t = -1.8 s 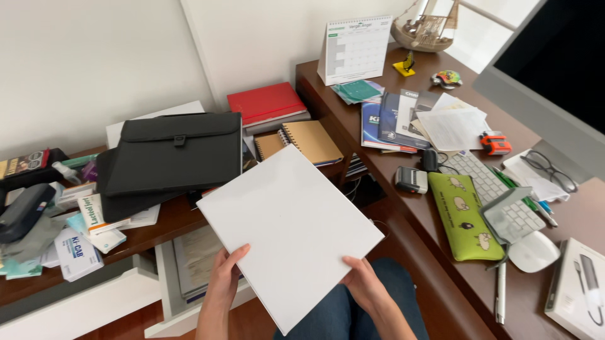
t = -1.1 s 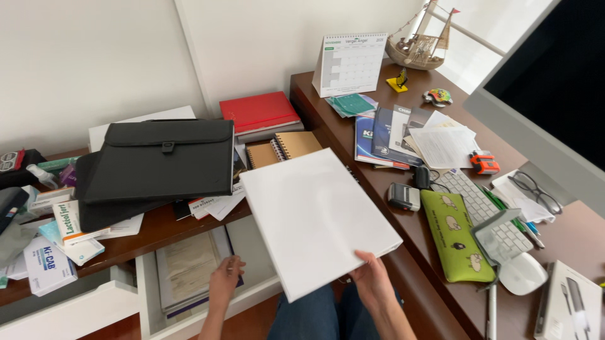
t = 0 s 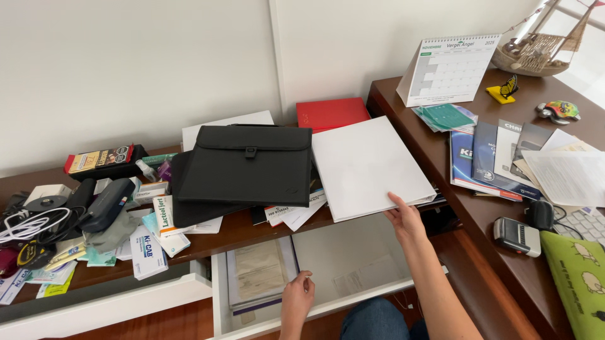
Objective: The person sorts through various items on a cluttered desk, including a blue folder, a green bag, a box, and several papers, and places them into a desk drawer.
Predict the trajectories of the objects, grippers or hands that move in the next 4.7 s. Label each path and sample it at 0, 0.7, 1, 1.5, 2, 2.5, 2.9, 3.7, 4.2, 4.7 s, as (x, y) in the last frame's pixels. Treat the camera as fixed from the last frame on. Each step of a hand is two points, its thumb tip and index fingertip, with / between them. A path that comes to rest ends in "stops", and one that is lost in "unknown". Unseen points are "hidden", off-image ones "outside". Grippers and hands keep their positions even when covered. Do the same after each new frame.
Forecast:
plain white binder: (369, 167) (362, 153) stops
black document case with clasp and handle: (248, 164) (248, 164) (248, 164) (251, 165) (253, 180) (281, 197) (367, 306) outside outside outside
left hand: (309, 281)/(313, 276) (309, 283)/(314, 280) (310, 281)/(314, 279) (312, 280)/(317, 278) (311, 281)/(315, 281) (292, 272)/(297, 267) (296, 302)/(292, 280) outside/(324, 339) outside outside
right hand: (390, 194)/(397, 192) (383, 175)/(385, 178) (382, 188)/(379, 201) (303, 186)/(313, 184) (297, 200)/(298, 202) (335, 226)/(331, 212) (451, 339)/(440, 310) outside outside outside

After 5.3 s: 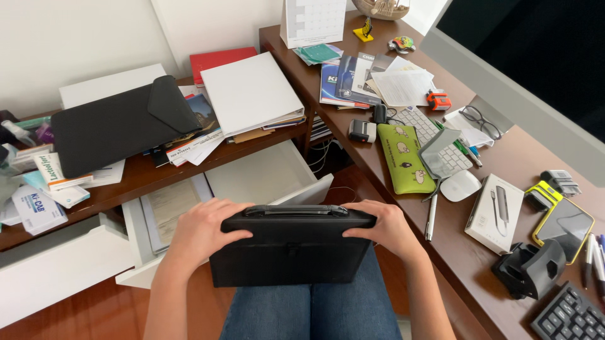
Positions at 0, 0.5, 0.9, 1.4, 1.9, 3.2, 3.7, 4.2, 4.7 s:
black document case with clasp and handle: (293, 244) (289, 225) (270, 209) (247, 175) (243, 154) (253, 170) (240, 150) stops
black laptop sleeve with envelope flap: (123, 126) (123, 126) (123, 126) (123, 126) (123, 126) (123, 126) (123, 126) (133, 123) (165, 154)
white desk drawer: (232, 194) (232, 194) (232, 194) (232, 194) (233, 166) (232, 188) (229, 200) (232, 199) (176, 239)
left hand: (252, 236)/(253, 208) (239, 238)/(234, 228) (225, 217)/(224, 220) (210, 199)/(206, 197) (218, 172)/(198, 170) (237, 207)/(227, 188) (163, 157)/(162, 157) (142, 136)/(137, 143) (169, 182)/(156, 183)
right hand: (342, 235)/(343, 204) (331, 237)/(338, 226) (316, 202)/(320, 204) (289, 175)/(301, 171) (296, 178)/(301, 190) (300, 181)/(302, 192) (296, 182)/(301, 188) (295, 181)/(299, 194) (282, 167)/(277, 170)

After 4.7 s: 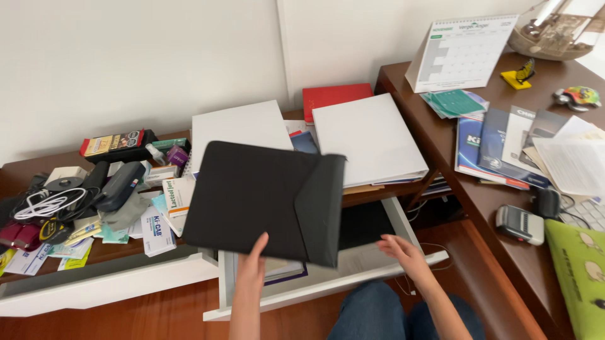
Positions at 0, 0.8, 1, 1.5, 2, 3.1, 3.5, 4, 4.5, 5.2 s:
black laptop sleeve with envelope flap: (267, 202) outside outside (369, 295) (349, 233) (345, 215) (349, 216) (364, 201) stops
white desk drawer: (326, 276) (326, 276) (326, 276) (326, 276) (326, 276) (326, 276) (326, 276) (327, 255) (319, 245) (325, 235)
left hand: (267, 236)/(251, 227) (302, 293)/(315, 283) (320, 308)/(323, 295) (306, 288)/(301, 276) (301, 244)/(292, 238) (306, 253)/(293, 229) (305, 257)/(302, 230) (338, 278)/(337, 266) (323, 246)/(326, 237) (327, 199)/(328, 187)
right hand: (388, 240)/(379, 238) (463, 339)/(453, 323) (450, 334)/(442, 322) (403, 285)/(406, 275) (380, 237)/(395, 224) (384, 239)/(371, 214) (379, 244)/(374, 234) (374, 273)/(371, 263) (362, 248)/(373, 244) (375, 232)/(374, 230)

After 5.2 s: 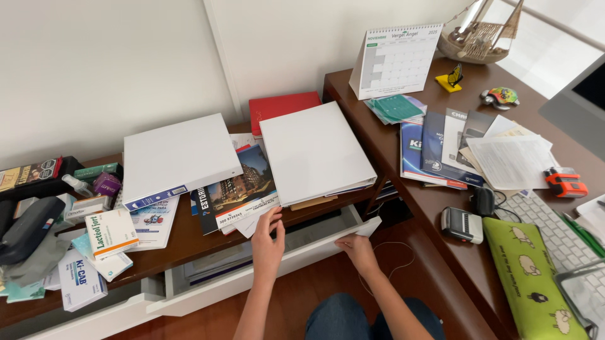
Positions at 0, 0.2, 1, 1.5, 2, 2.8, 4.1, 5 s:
plain white binder: (315, 153) (315, 153) (316, 148) (317, 219) (363, 334) outside outside (363, 316)
white desk drawer: (284, 257) (284, 252) (257, 283) stops
left hand: (279, 221)/(279, 207) (279, 218)/(277, 204) (284, 188)/(274, 174) (299, 286)/(291, 258) outside outside outside/(310, 332) outside/(290, 335)
right hand: (337, 244)/(336, 241) (335, 240)/(334, 239) (357, 168)/(370, 171) (384, 232)/(387, 223) (445, 331)/(437, 313) (456, 333)/(429, 321) outside/(427, 339) outside

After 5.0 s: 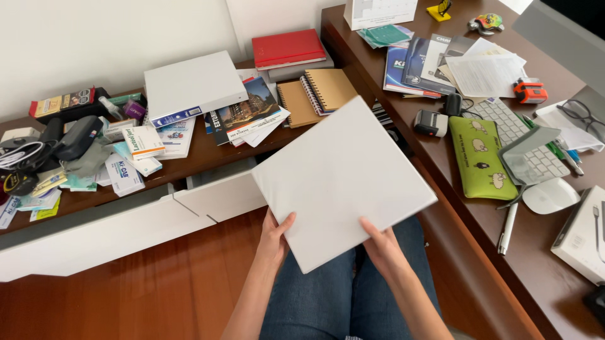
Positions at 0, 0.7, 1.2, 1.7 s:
plain white binder: (342, 182) (361, 187) (353, 189) (349, 187)
white desk drawer: (236, 192) (249, 177) (272, 162) (273, 164)
left hand: (297, 211)/(287, 196) (261, 174)/(263, 175) (257, 166)/(261, 169) (268, 174)/(266, 172)
right hand: (367, 215)/(367, 199) (371, 212)/(379, 197) (361, 204)/(371, 193) (358, 201)/(367, 192)

